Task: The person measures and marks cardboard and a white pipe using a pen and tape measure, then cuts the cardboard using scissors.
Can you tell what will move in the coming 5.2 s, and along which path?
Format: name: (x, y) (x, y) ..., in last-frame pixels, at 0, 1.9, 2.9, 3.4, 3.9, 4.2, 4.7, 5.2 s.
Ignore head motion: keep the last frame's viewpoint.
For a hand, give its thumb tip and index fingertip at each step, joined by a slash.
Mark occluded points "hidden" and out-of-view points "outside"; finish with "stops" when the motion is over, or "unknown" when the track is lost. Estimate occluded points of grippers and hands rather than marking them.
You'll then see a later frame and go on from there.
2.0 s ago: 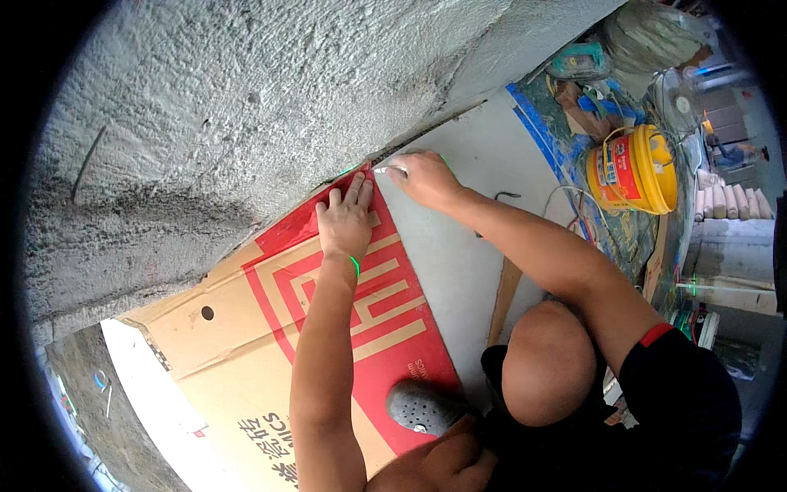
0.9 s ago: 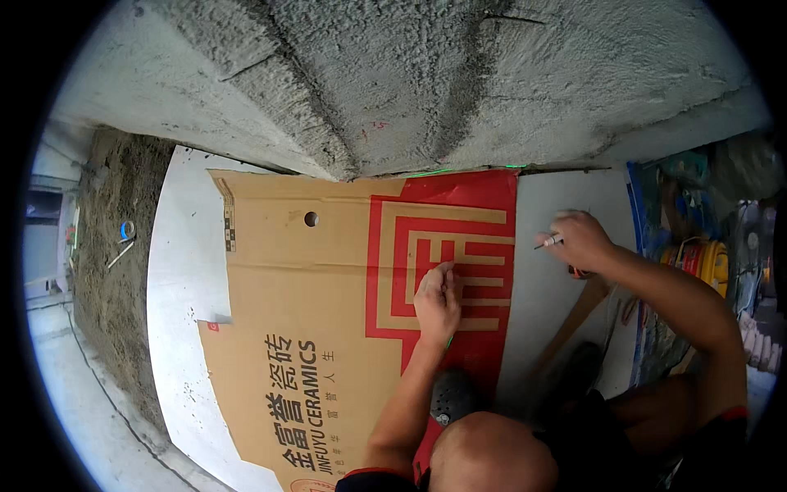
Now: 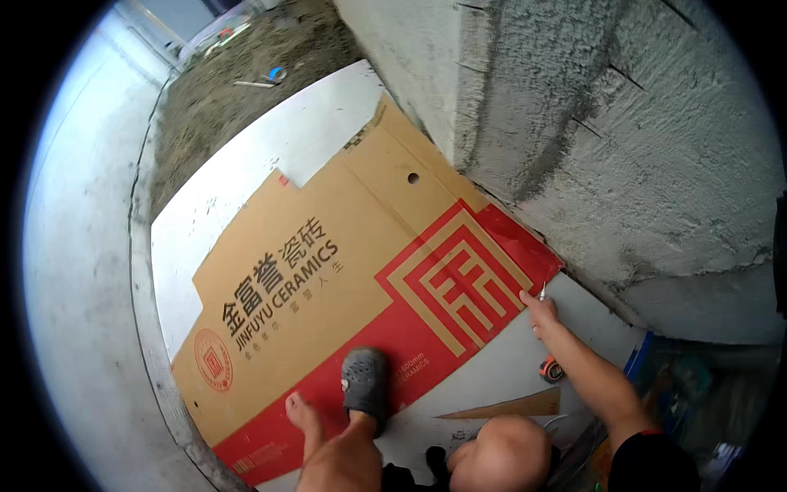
large red and brown printed cardboard sheet: (344, 277) (320, 244) (294, 263) (303, 256) (321, 261) (345, 259) stops
white marking pen: (542, 295) (401, 420) (444, 378) (438, 371) (449, 376) (571, 472) outside outside
left hand: (293, 392)/(300, 393) (207, 294)/(208, 283) (233, 339)/(240, 335) (230, 318)/(236, 320) (258, 340)/(260, 336) (283, 354)/(282, 351) (310, 359)/(304, 349) (322, 380)/(324, 373)
right hand: (521, 290)/(530, 301) (385, 426)/(385, 433) (434, 382)/(441, 385) (421, 372)/(429, 371) (436, 375)/(449, 377) (563, 470)/(564, 470) outside (534, 486)/(523, 490)

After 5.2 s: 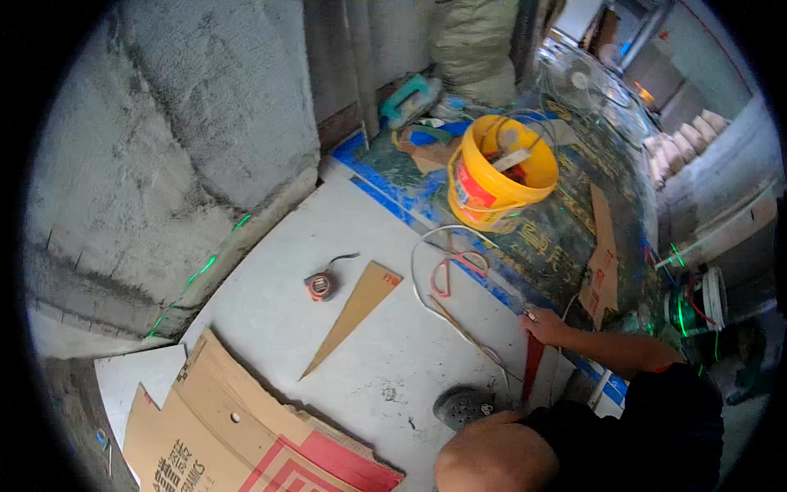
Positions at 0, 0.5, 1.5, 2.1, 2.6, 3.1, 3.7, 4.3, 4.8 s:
large red and brown printed cardboard sheet: (228, 461) (215, 486) outside (247, 462) (218, 437) (380, 461) stops
white marking pen: (531, 316) (457, 339) hidden (411, 390) (383, 269) (432, 260) (436, 440) (396, 430) hidden
brown triangular cardboard piece: (357, 307) (357, 307) (357, 307) (357, 307) (349, 314) (365, 302) (343, 433) (356, 416) hidden
left hand: outside outside outside outside outside (303, 483)/(306, 479) (307, 391)/(304, 384) (289, 417)/(297, 414) (312, 460)/(318, 455)
right hand: (520, 320)/(525, 329) (451, 348)/(455, 345) unknown

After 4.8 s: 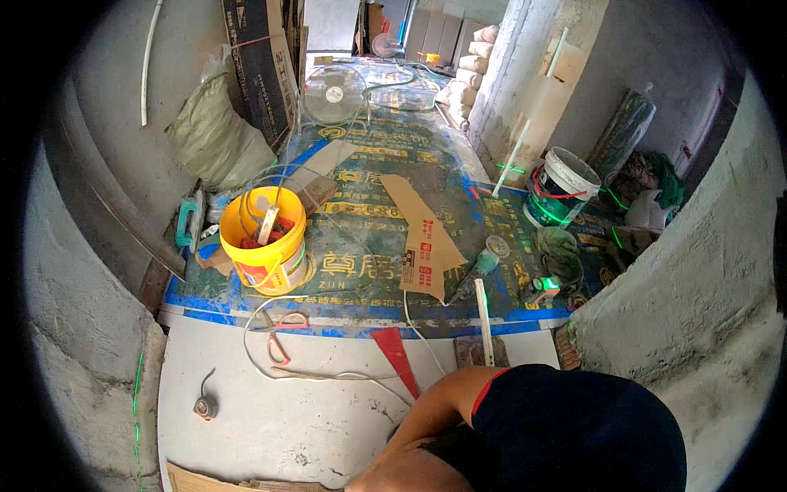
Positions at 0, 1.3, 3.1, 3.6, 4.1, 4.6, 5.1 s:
white marking pen: hidden (491, 193) hidden hidden (326, 467) (327, 479) (397, 472)
long white pipe-like straightedge: (531, 113) (521, 122) hidden (157, 434) outside outside outside
left hand: outside (317, 375)/(323, 381) outside outside outside outside outside
right hand: outside/(391, 487) (489, 193)/(492, 195) unknown

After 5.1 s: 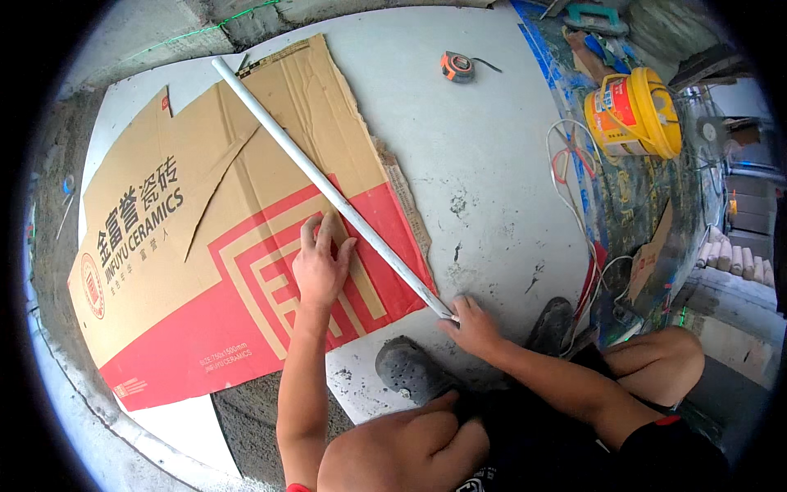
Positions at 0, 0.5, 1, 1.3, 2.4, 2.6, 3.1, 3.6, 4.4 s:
white marking pen: (453, 319) (445, 325) (443, 324) (444, 330) (435, 342) stops
long white pipe-like straightedge: (334, 197) (333, 193) (339, 200) (346, 208) (340, 219) (339, 217) (333, 201) (331, 195) (341, 208)
left hand: (351, 240)/(330, 216) (363, 230)/(333, 190) (378, 245)/(330, 187) (381, 253)/(333, 188) (368, 251)/(341, 198) (371, 254)/(341, 198) (375, 259)/(341, 200) (374, 256)/(329, 192) (374, 251)/(332, 189)
right hand: (442, 323)/(455, 308) (441, 328)/(450, 310) (443, 327)/(451, 314) (442, 333)/(453, 318) (435, 343)/(442, 330) stops

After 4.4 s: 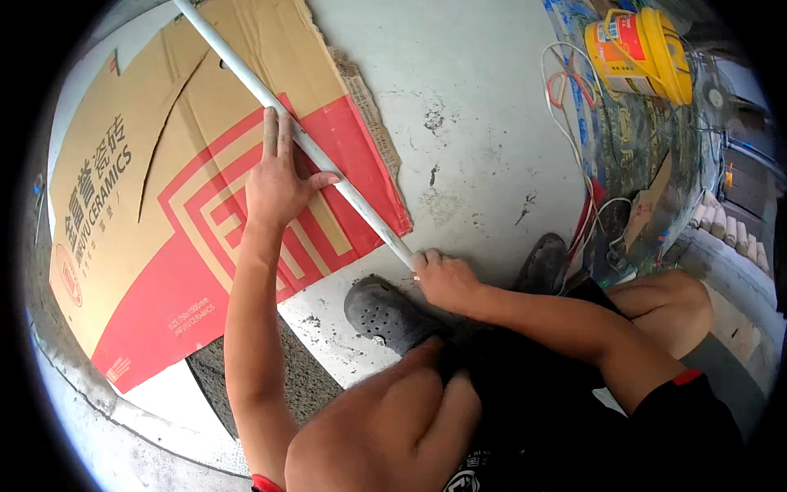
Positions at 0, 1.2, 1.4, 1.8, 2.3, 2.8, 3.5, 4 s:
white marking pen: (416, 278) (293, 103) (291, 102) (362, 189) (411, 221) (429, 245) (625, 36) outside
long white pipe-like straightedge: (298, 133) (301, 137) (301, 134) (308, 140) (314, 143) (296, 120) outside outside
left hand: (337, 178)/(284, 111) (342, 185)/(286, 115) (341, 183)/(286, 111) (333, 179)/(280, 114) (335, 178)/(281, 114) (242, 125)/(235, 126) (361, 67)/(348, 64) (334, 65)/(332, 64)
right hand: (417, 278)/(425, 266) (299, 106)/(301, 100) (297, 110)/(299, 107) (372, 199)/(375, 191) (413, 244)/(421, 224) (423, 248)/(428, 236) (620, 37)/(619, 17) outside

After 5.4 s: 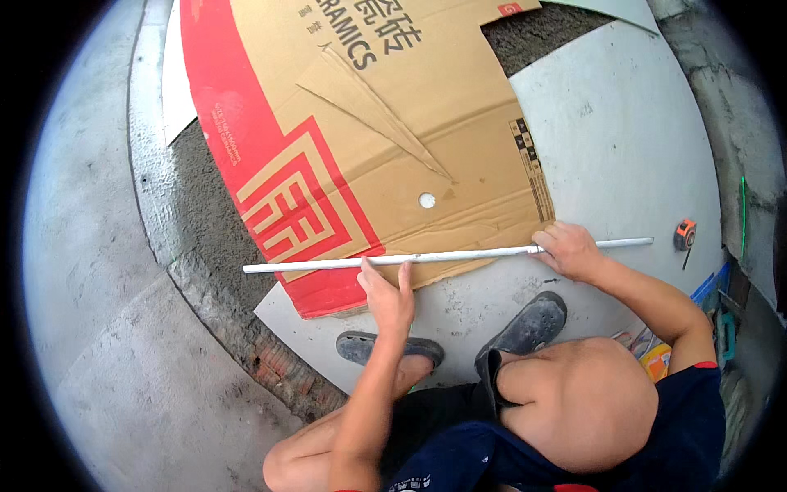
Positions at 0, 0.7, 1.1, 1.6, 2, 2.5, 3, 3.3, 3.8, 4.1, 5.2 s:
white marking pen: (534, 250) (574, 252) (578, 235) (588, 237) (589, 237) (590, 236) (582, 239) (580, 235) (423, 237) (407, 247) (570, 235)
long white pipe-like straightedge: (449, 256) (478, 248) (482, 241) (463, 242) (456, 246) (450, 246) (476, 243) (470, 243) (434, 245) (420, 247) (471, 243)
left hand: (408, 269)/(368, 257) (411, 258)/(359, 259) (412, 249)/(356, 257) (419, 250)/(360, 258) (424, 252)/(366, 255) (424, 249)/(363, 259) (425, 249)/(358, 258) (424, 252)/(356, 260) (435, 250)/(366, 256) (424, 255)/(366, 257) (428, 249)/(360, 256)
right hand: (536, 254)/(545, 245) (570, 254)/(581, 245) (570, 244)/(581, 232) (575, 244)/(585, 231) (577, 242)/(587, 232) (578, 243)/(589, 232) (570, 244)/(584, 236) (570, 245)/(585, 233) (444, 243)/(442, 234) (425, 257)/(419, 250) (582, 248)/(584, 244)

